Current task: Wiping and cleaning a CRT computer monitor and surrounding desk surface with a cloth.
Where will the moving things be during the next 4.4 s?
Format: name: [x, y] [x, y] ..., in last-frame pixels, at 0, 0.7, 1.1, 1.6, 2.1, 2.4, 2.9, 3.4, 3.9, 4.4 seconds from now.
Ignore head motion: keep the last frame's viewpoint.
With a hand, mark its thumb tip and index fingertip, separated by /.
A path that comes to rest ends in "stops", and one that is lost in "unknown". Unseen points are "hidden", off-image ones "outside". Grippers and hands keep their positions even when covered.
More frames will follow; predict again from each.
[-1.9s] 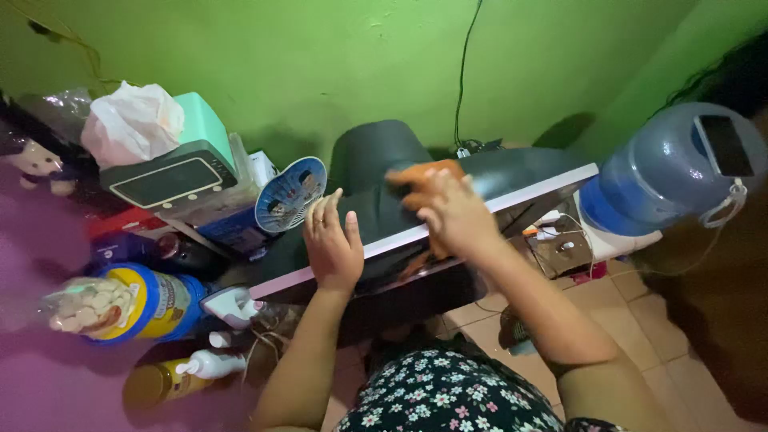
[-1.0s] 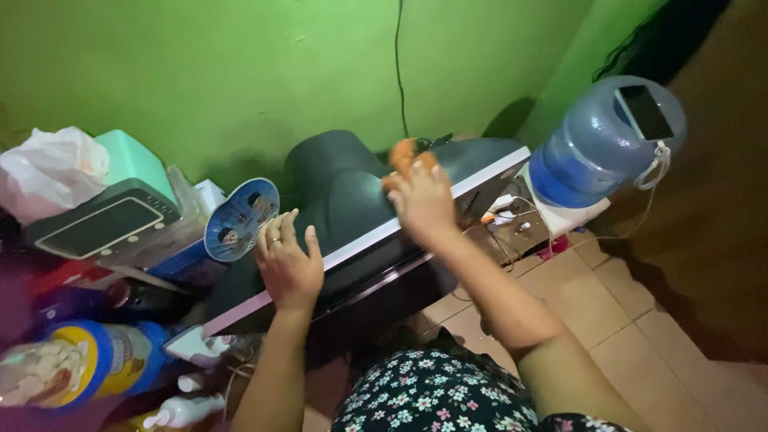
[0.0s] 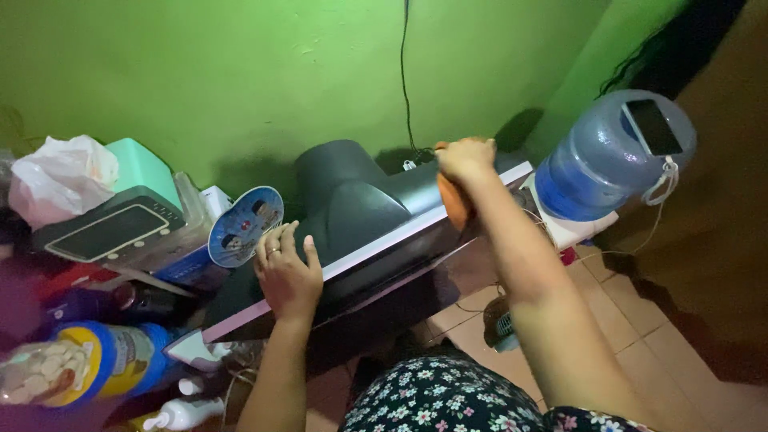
orange cloth: [452, 198] [415, 208] [406, 198] [425, 204] [409, 214] [475, 179] [472, 173] [418, 196] [391, 203] [347, 224]
right hand: [442, 148]/[451, 155] [378, 177]/[380, 179] [375, 172]/[388, 171] [395, 182]/[395, 168] [382, 184]/[378, 175] [462, 162]/[473, 145] [473, 171]/[478, 162] [414, 213]/[418, 193] [390, 229]/[387, 208] [325, 222]/[331, 208]

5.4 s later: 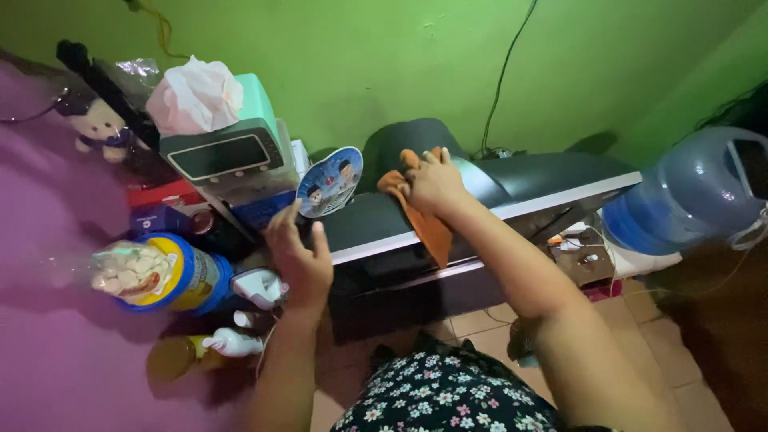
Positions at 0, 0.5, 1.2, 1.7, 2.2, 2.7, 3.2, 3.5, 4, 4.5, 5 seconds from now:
orange cloth: [420, 216] [412, 224] [394, 228] [352, 255] [336, 270] [320, 263] [359, 236] [318, 254] [346, 238] [391, 225] [445, 202]
left hand: [317, 224]/[297, 201] [301, 232]/[298, 215] [292, 237]/[289, 217] [288, 239]/[286, 221] [278, 245]/[272, 224] [255, 256]/[266, 228] [281, 236]/[290, 221] [277, 235]/[282, 221] [310, 224]/[304, 209] [323, 222]/[315, 207] [325, 221]/[322, 215]
right hand: [397, 186]/[406, 173] [387, 200]/[398, 182] [358, 200]/[386, 198] [330, 237]/[333, 224] [305, 260]/[312, 247] [298, 263]/[308, 247] [331, 234]/[353, 207] [333, 283]/[319, 253] [335, 276]/[357, 230] [360, 203]/[380, 189] [429, 169]/[454, 148]

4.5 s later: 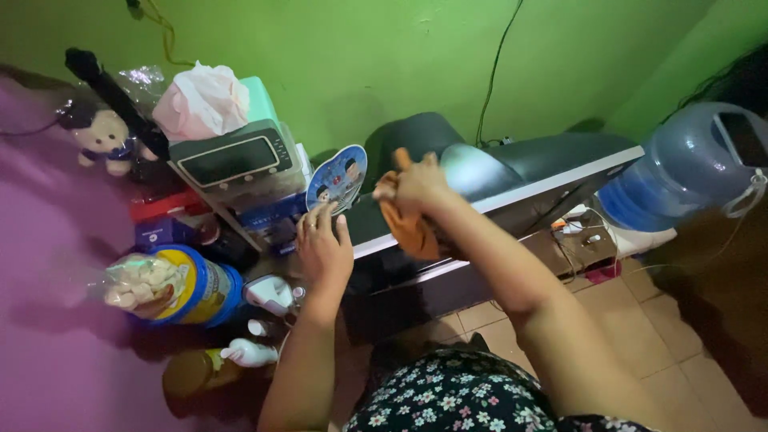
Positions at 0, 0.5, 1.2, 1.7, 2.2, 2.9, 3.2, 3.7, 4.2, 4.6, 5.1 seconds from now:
orange cloth: [406, 218] [456, 192] [465, 190] [461, 180] [402, 199] [407, 212] [381, 202] [406, 224] [352, 259] [400, 227] [408, 208]
left hand: [343, 218]/[333, 204] [345, 217]/[340, 212] [346, 214]/[342, 210] [345, 217]/[341, 214] [340, 219]/[338, 214] [336, 221]/[331, 206] [295, 230]/[298, 211] [283, 255]/[286, 241] [307, 261]/[310, 246] [348, 223]/[339, 205] [360, 214]/[348, 198]
right hand: [375, 198]/[391, 184] [439, 160]/[460, 140] [442, 163]/[467, 141] [453, 178]/[460, 161] [403, 229]/[400, 214] [413, 241]/[402, 224] [373, 240]/[366, 211] [382, 195]/[393, 188] [365, 281]/[339, 246] [366, 202]/[384, 195] [385, 180]/[400, 175]

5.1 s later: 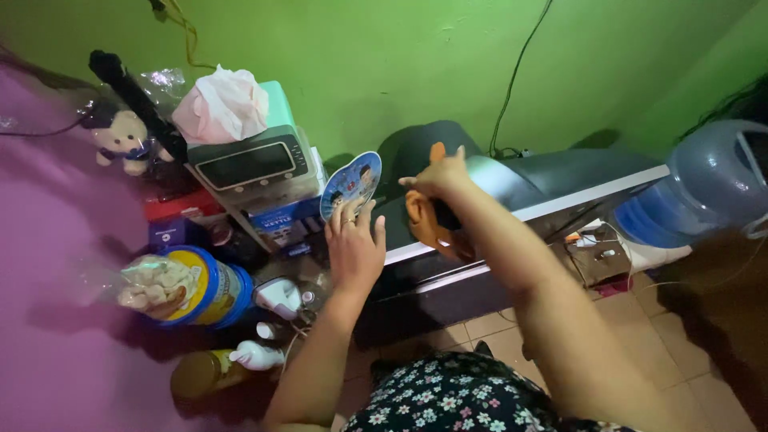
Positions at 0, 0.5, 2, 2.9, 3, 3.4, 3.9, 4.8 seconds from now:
orange cloth: [426, 214] [418, 224] [515, 160] [535, 172] [547, 175] [518, 177] [522, 192] [466, 163]
left hand: [382, 219]/[370, 202] [380, 218]/[368, 201] [390, 215]/[383, 199] [474, 187]/[457, 171] [473, 189]/[458, 177] [477, 190]/[461, 176] [478, 193]/[462, 176] [473, 181]/[464, 170]
right hand: [404, 185]/[419, 179] [404, 197]/[419, 183] [483, 196]/[505, 159] [526, 212]/[524, 174] [541, 204]/[544, 164] [505, 181]/[497, 154] [491, 161]/[482, 153] [456, 168]/[435, 159]

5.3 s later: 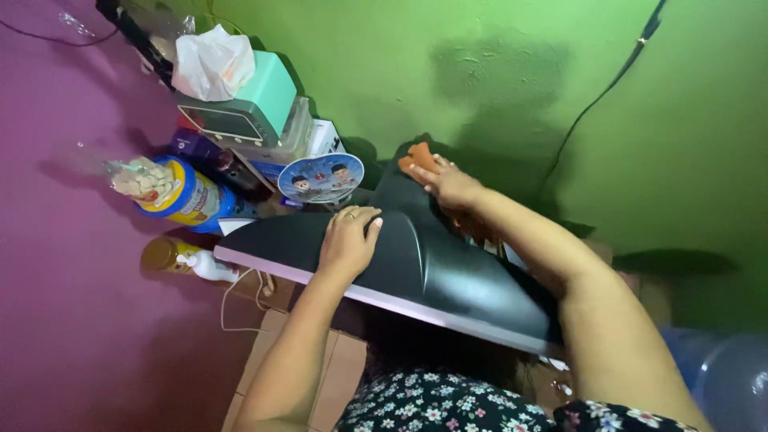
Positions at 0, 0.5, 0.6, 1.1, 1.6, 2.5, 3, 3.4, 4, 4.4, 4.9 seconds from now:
orange cloth: [421, 164] [395, 162] [371, 187] [363, 196] [383, 193] [405, 177] [419, 169] [436, 156] [441, 164] [417, 159] [417, 205]
right hand: [426, 190]/[409, 166] [394, 174]/[391, 167] [383, 200]/[375, 202] [375, 206]/[367, 202] [401, 210]/[382, 200] [417, 198]/[400, 180] [429, 194]/[412, 172] [435, 183]/[425, 161] [444, 192]/[429, 169] [419, 182]/[407, 164] [431, 227]/[408, 213]

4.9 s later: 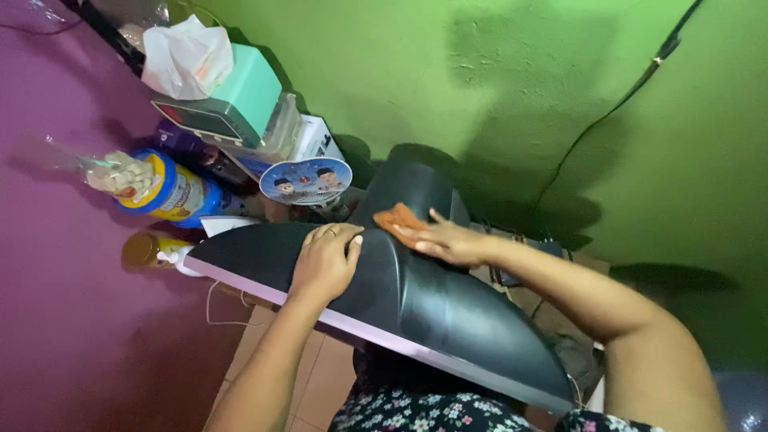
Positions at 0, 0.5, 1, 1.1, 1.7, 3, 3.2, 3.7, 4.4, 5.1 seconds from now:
orange cloth: [402, 223] [342, 213] [348, 204] [368, 188] [412, 171] [397, 187] [405, 224] [408, 224] [451, 199] [456, 250]
left hand: [358, 239]/[358, 230] [357, 241]/[358, 233] [356, 242]/[357, 233] [357, 243]/[358, 233] [358, 242]/[358, 233] [358, 239]/[359, 231] [359, 238]/[359, 230] [358, 241]/[359, 231] [404, 244]/[405, 221] [423, 248]/[421, 234]
right hand: [416, 248]/[393, 230] [347, 223]/[338, 211] [360, 215]/[359, 204] [375, 208]/[371, 188] [413, 203]/[403, 181] [406, 210]/[394, 184] [421, 246]/[402, 233] [430, 247]/[418, 248] [452, 233]/[439, 204] [472, 256]/[459, 248]

